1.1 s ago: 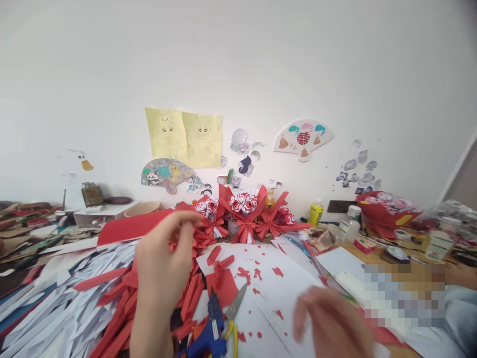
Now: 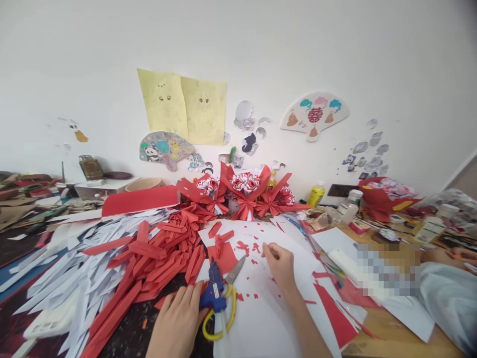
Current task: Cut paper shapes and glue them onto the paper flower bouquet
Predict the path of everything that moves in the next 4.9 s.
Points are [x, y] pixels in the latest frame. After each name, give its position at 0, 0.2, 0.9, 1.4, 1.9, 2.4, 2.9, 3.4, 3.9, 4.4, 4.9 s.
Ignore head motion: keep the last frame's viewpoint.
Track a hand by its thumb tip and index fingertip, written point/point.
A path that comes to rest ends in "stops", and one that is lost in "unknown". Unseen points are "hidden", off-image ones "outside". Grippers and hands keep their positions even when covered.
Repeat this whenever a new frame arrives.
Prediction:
folded red paper strip: [227, 237] [227, 237] [227, 237] [233, 233] [240, 229] [247, 224] [250, 228] [246, 235] [236, 224] [178, 188] hidden
folded red paper strip: [218, 245] [218, 245] [218, 245] [227, 245] [235, 245] [243, 245] [251, 244] [253, 243] [257, 241] [233, 250] [233, 250]
left hand: [199, 305]/[203, 287] [197, 302]/[202, 282] [205, 304]/[207, 282] [232, 237]/[230, 233] [235, 234]/[229, 231] [252, 224]/[246, 225] [252, 229]/[249, 228] [246, 230]/[245, 229] [238, 220]/[235, 220] [177, 186]/[177, 183] [193, 245]/[196, 239]
right hand: [262, 245]/[267, 262] [260, 246]/[263, 262] [296, 242]/[292, 251] [276, 243]/[274, 257] [267, 248]/[268, 261] [248, 244]/[244, 239] [252, 248]/[252, 240] [255, 247]/[257, 242] [257, 246]/[259, 239] [253, 250]/[252, 237] [251, 253]/[249, 247]

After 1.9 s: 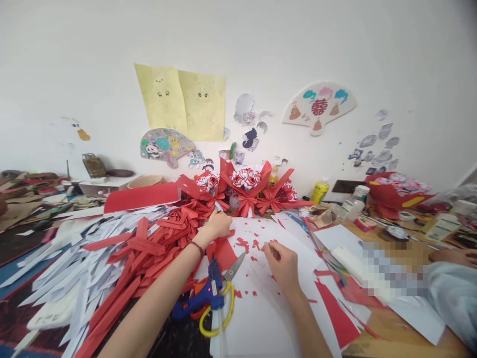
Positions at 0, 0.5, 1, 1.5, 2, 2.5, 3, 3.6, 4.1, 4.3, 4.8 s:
folded red paper strip: [238, 225] [245, 220] [248, 224] [243, 231] [232, 220] [172, 184] hidden hidden hidden hidden hidden
folded red paper strip: [234, 241] [241, 241] [250, 241] [252, 239] [256, 238] [233, 246] stops
left hand: [234, 231]/[228, 227] [250, 220]/[244, 221] [249, 226]/[247, 224] [243, 226]/[243, 225] [234, 216]/[231, 216] [171, 181]/[171, 179] [191, 242]/[194, 235] [191, 265]/[200, 251] [182, 266]/[188, 266] [192, 251]/[197, 251] [215, 223]/[215, 223]
right hand: [266, 244]/[267, 258] [246, 241]/[243, 235] [250, 244]/[251, 237] [253, 243]/[256, 238] [255, 243]/[258, 235] [251, 246]/[251, 234] [249, 250]/[248, 243] [250, 252]/[247, 248] [250, 253]/[247, 249] [251, 252]/[246, 250] [252, 254]/[247, 253]

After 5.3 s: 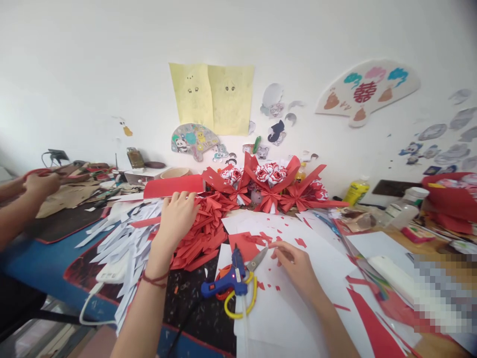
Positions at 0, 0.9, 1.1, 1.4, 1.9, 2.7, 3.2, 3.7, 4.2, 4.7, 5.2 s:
blue hot glue gun: [234, 276] [234, 276] [235, 275] [222, 267] [237, 274] stops
white paper sheet with red scraps: [304, 244] [304, 244] [304, 244] [304, 244] [304, 244] [304, 244] [295, 250] [296, 251] [299, 250] [305, 258] [313, 264]
left hand: [197, 203]/[195, 195] [222, 293]/[223, 271] [220, 288]/[228, 267] [208, 279]/[212, 258] [223, 287]/[230, 265] [243, 231]/[244, 225] [259, 219]/[255, 214] [258, 221]/[254, 216] [260, 219]/[256, 215] [263, 218]/[259, 213] [269, 218]/[266, 217]
right hand: [275, 249]/[270, 249] [312, 237]/[308, 255] [301, 236]/[299, 254] [298, 237]/[295, 253] [318, 237]/[308, 247] [333, 236]/[329, 234] [353, 270]/[351, 271] [346, 263]/[350, 275] [347, 266]/[356, 275] [358, 277]/[369, 288] [373, 290]/[381, 299]

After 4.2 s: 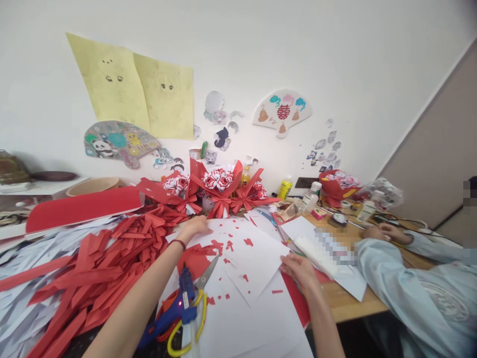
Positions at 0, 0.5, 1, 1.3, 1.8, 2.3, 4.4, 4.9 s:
blue hot glue gun: [183, 303] [183, 303] [183, 303] [183, 303] [183, 303] [183, 303] [166, 336] [138, 339]
white paper sheet with red scraps: [246, 252] [250, 258] [257, 261] [259, 261] [255, 262] [253, 261] [249, 269] [249, 269]
red and yellow handled scissors: [200, 285] [200, 285] [200, 285] [200, 285] [200, 285] [200, 285] hidden [200, 295]
left hand: [211, 228]/[206, 225] [214, 226]/[210, 222] [220, 226]/[217, 225] [223, 225]/[219, 224] [215, 228]/[213, 226] [212, 232]/[209, 230] outside/[145, 339] outside/[117, 345]
right hand: [280, 256]/[286, 261] [287, 262]/[295, 268] [296, 269]/[302, 274] [299, 271]/[305, 276] [292, 268]/[297, 271] [281, 271]/[282, 271] unknown

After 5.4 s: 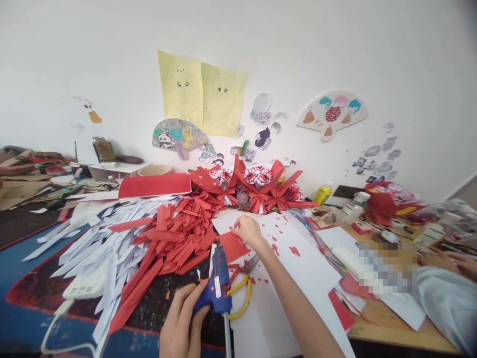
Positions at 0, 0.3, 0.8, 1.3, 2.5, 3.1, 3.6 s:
blue hot glue gun: [217, 286] [209, 285] [211, 297] [234, 312] [227, 315] [176, 248] [183, 220]
folded red paper strip: [236, 232] [238, 231] [244, 223] [240, 259] [235, 253] [246, 279] [247, 283]
left hand: [200, 304]/[204, 284] [195, 305]/[198, 286] [193, 313]/[199, 292] [203, 323]/[219, 306] [199, 333]/[209, 307] [165, 270]/[166, 251] [180, 228]/[180, 219]
right hand: [233, 229]/[236, 228] [234, 225]/[235, 227] [240, 213]/[238, 214] [237, 240]/[230, 250] [243, 251]/[234, 246] [247, 268]/[244, 288] [246, 273]/[243, 288]

